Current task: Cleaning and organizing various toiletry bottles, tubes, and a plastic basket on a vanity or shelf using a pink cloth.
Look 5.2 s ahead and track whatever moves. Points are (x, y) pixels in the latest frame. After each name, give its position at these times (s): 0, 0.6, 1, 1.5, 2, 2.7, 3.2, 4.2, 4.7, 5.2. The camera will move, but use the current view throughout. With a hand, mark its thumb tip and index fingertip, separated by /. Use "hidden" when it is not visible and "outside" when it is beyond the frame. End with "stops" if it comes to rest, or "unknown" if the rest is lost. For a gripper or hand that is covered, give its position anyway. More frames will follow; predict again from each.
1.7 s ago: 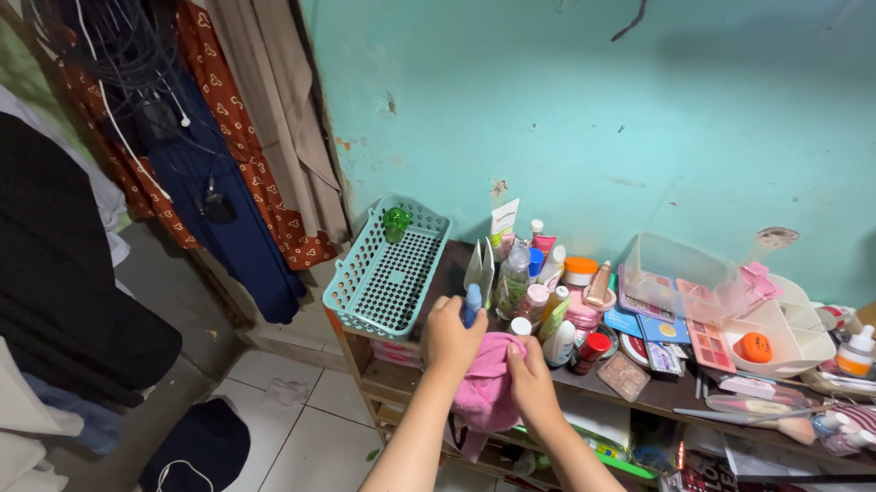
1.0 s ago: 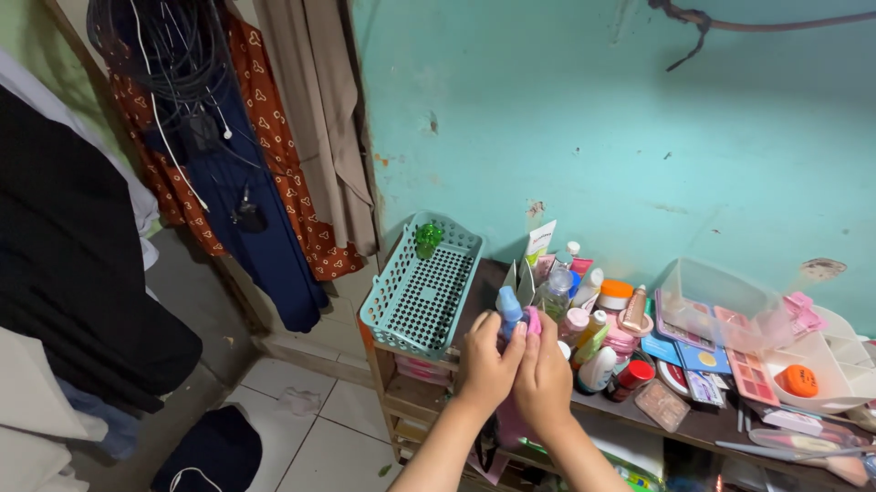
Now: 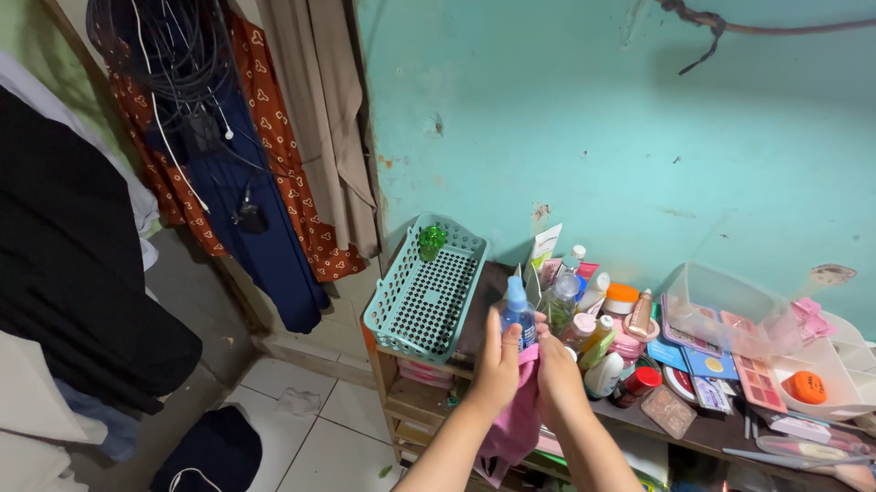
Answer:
pink cloth: (516, 414) (528, 404) (546, 336) (532, 399) (534, 397) (537, 343) (533, 394) (488, 353) (474, 329) (472, 324)
blue spray bottle: (517, 314) (515, 306) (515, 293) (503, 290) (506, 288) (515, 304) (495, 285) (463, 253) (461, 243) (460, 235)
left hand: (520, 324)/(525, 308) (505, 306)/(506, 295) (513, 311)/(508, 290) (512, 305)/(495, 288) (525, 299)/(506, 272) (514, 318)/(502, 292) (514, 347)/(503, 352) (458, 259)/(447, 249) (454, 243)/(448, 237) (449, 241)/(449, 223)
right hand: (547, 332)/(524, 325) (568, 338)/(552, 337) (539, 341)/(547, 305) (530, 327)/(526, 289) (553, 308)/(539, 321) (553, 328)/(548, 295) (524, 292)/(529, 309) (466, 271)/(469, 259) (454, 256)/(457, 243) (452, 252)/(461, 227)

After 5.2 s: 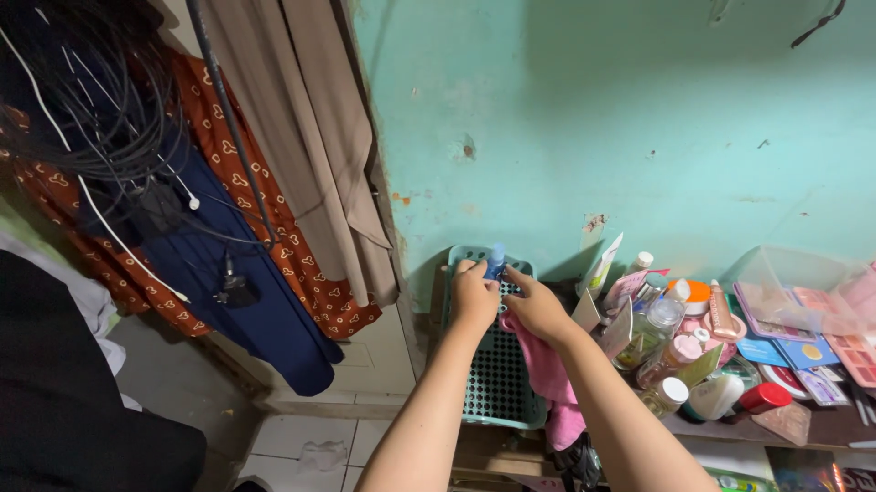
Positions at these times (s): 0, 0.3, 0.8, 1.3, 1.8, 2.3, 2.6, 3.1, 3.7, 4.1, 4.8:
pink cloth: (550, 380) (551, 381) (596, 426) outside outside outside outside outside outside (697, 489) (747, 472)
small clear bottle with white cap: (664, 398) (664, 398) (664, 398) (664, 398) (666, 409) (681, 415) (693, 408) (683, 395) (676, 389) (683, 391) (681, 367)
left hand: (493, 281)/(486, 259) (493, 284)/(480, 257) (561, 328)/(567, 324) (696, 435)/(698, 432) (707, 435)/(675, 404) (737, 441)/(707, 415) (762, 440)/(731, 412) (749, 431)/(726, 399) (722, 423)/(706, 390) (720, 426)/(702, 382) (708, 397)/(681, 358)
right hand: (506, 298)/(506, 263) (506, 297)/(508, 259) (587, 379)/(585, 348) (729, 480)/(727, 446) outside/(753, 462) (766, 453)/(759, 441) (778, 439)/(771, 404) (747, 390)/(719, 395) (725, 371)/(701, 403) (753, 383)/(724, 396) (758, 417)/(790, 385)

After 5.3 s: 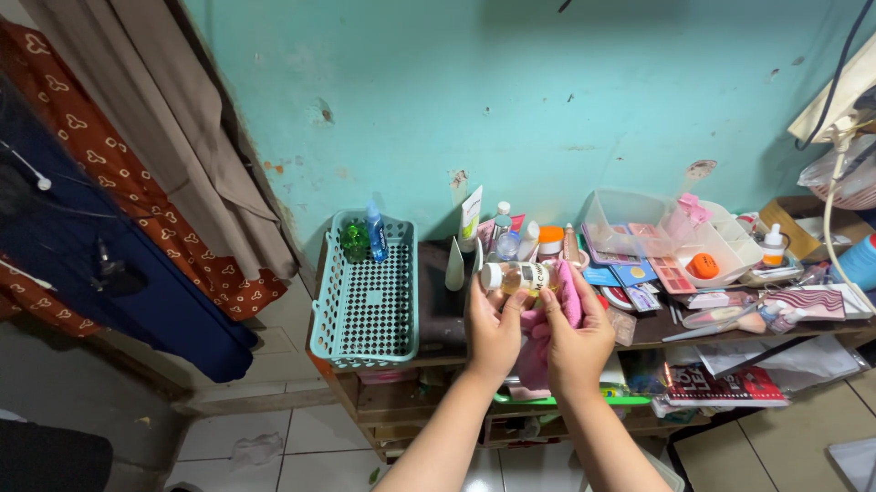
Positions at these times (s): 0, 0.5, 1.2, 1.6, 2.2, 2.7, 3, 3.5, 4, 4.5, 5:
pink cloth: (545, 335) (565, 320) (560, 381) (556, 365) (564, 314) (559, 356) (561, 360) (550, 345) (540, 289) (527, 384) (505, 381)
small clear bottle with white cap: (517, 277) (523, 276) (560, 286) (539, 287) (505, 278) (516, 290) (522, 297) (532, 309) (512, 282) (507, 274) (493, 289)
left hand: (523, 292)/(505, 265) (526, 288)/(511, 262) (560, 299)/(552, 263) (556, 282)/(567, 269) (526, 284)/(519, 264) (542, 320)/(535, 294) (513, 320)/(506, 257) (548, 338)/(548, 315) (543, 288)/(518, 261) (518, 273)/(511, 254) (508, 290)/(502, 275)
right hand: (545, 292)/(566, 265) (579, 287)/(594, 258) (591, 263)/(556, 266) (578, 279)/(554, 280) (609, 273)/(581, 263) (522, 273)/(528, 272) (527, 259)/(534, 284) (547, 244)/(540, 249) (568, 240)/(546, 226) (538, 269)/(503, 288) (516, 278)/(496, 292)

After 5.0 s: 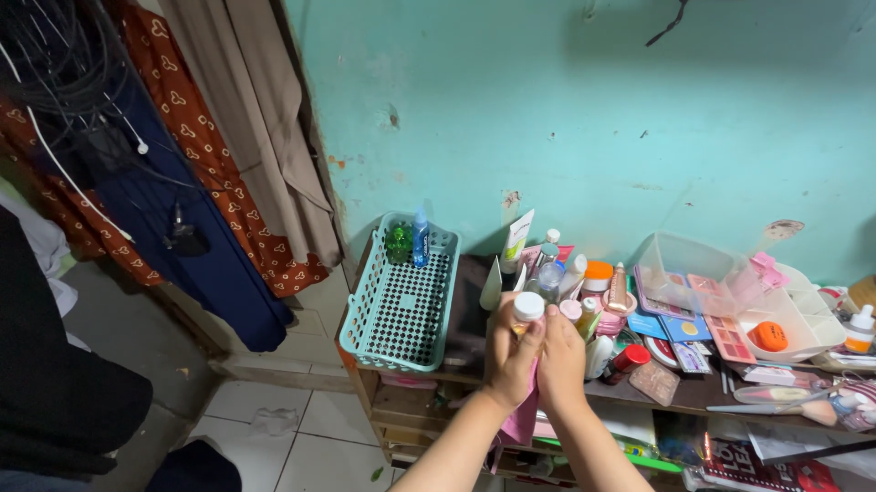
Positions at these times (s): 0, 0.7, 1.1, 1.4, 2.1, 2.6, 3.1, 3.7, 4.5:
pink cloth: (523, 414) (464, 372) (455, 347) (451, 339) (428, 346) (490, 396) (552, 413) (555, 354) (512, 341)
small clear bottle with white cap: (526, 317) (433, 274) (435, 254) (440, 244) stops
white face wash tube with green cap: (512, 296) (512, 296) (512, 296) (512, 296) (512, 296) (512, 296) (513, 301) (504, 290) (492, 275)
left hand: (540, 323)/(538, 306) (438, 272)/(424, 265) (435, 256)/(425, 248) (431, 252)/(427, 245) (438, 271)/(439, 271) (477, 315)/(476, 322) (514, 317)/(508, 312) (528, 331)/(529, 302) (473, 278)/(506, 269)
right hand: (552, 311)/(528, 321) (441, 297)/(450, 274) (433, 263)/(444, 244) (431, 255)/(443, 237) (432, 282)/(442, 265) (494, 351)/(496, 331) (554, 375)/(570, 365) (548, 359)/(545, 306) (500, 334)/(499, 283)

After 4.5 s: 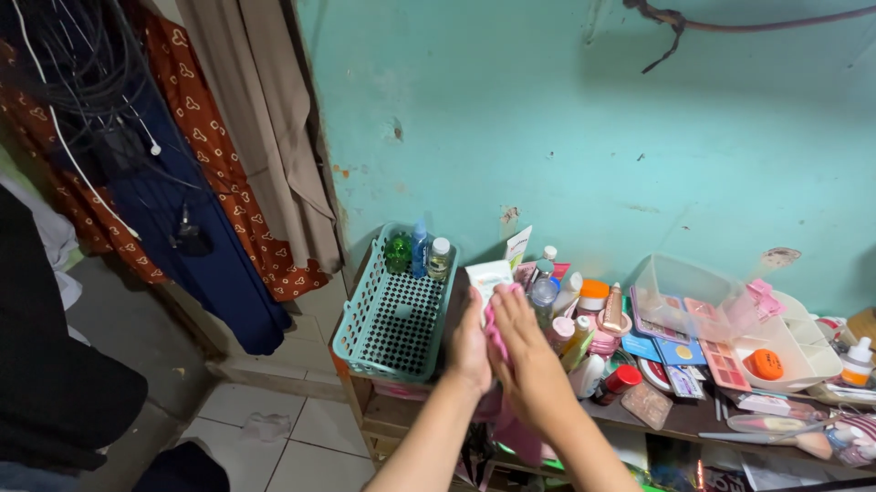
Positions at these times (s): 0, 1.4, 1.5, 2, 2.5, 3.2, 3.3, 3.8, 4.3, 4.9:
pink cloth: (504, 358) (506, 363) (521, 353) (472, 347) (504, 428) (464, 371) (460, 363) (429, 334) (415, 321) (430, 338)
white face wash tube with green cap: (490, 290) (494, 356) (502, 347) (467, 276) (489, 295) (424, 270) (418, 258) (388, 247) stops
left hand: (469, 292)/(503, 284) (479, 303)/(519, 293) (482, 303)/(526, 299) (452, 281)/(469, 261) (491, 307)/(488, 271) (418, 279)/(407, 251) (409, 271)/(402, 252) (375, 251)/(368, 240) (373, 240)/(368, 239) (382, 245)/(373, 239)
right hand: (493, 350)/(493, 298) (488, 304)/(495, 259) (498, 290)/(507, 248) (465, 343)/(474, 295) (514, 313)/(490, 344) (457, 308)/(463, 281) (428, 298)/(431, 276) (390, 247)/(396, 240) (389, 242)/(395, 233) (411, 259)/(422, 238)

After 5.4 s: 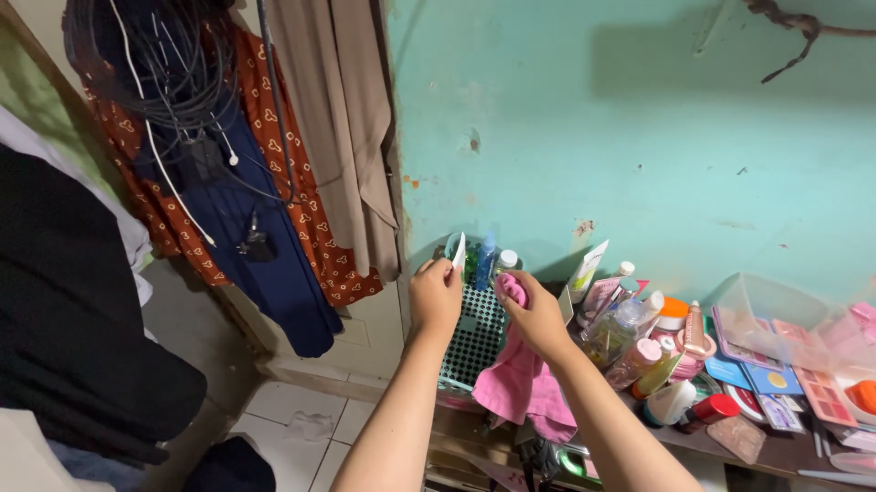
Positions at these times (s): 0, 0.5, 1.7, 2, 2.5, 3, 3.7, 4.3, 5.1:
pink cloth: (523, 377) (515, 376) outside outside outside (735, 478) (616, 373) (612, 406) (574, 441)
white face wash tube with green cap: (458, 260) (452, 259) (460, 279) stops
white roll-on bottle with teal cap: (667, 405) (667, 405) (667, 405) (667, 405) (662, 416) (632, 409) (598, 327) (582, 387) (578, 331)
left hand: (459, 267)/(451, 271) (459, 273)/(452, 272) (705, 429)/(693, 419) (736, 444)/(700, 420) (722, 445)/(698, 421) (676, 421)/(675, 397) (573, 337)/(609, 340) (597, 338)/(582, 312) (589, 328)/(577, 305)
right hand: (502, 297)/(505, 275) (487, 298)/(484, 272) (721, 434)/(706, 426) (763, 459)/(747, 451) (761, 460)/(741, 454) (784, 413)/(776, 410) (623, 378)/(619, 335) (611, 294)/(594, 309) (606, 338)/(581, 350)

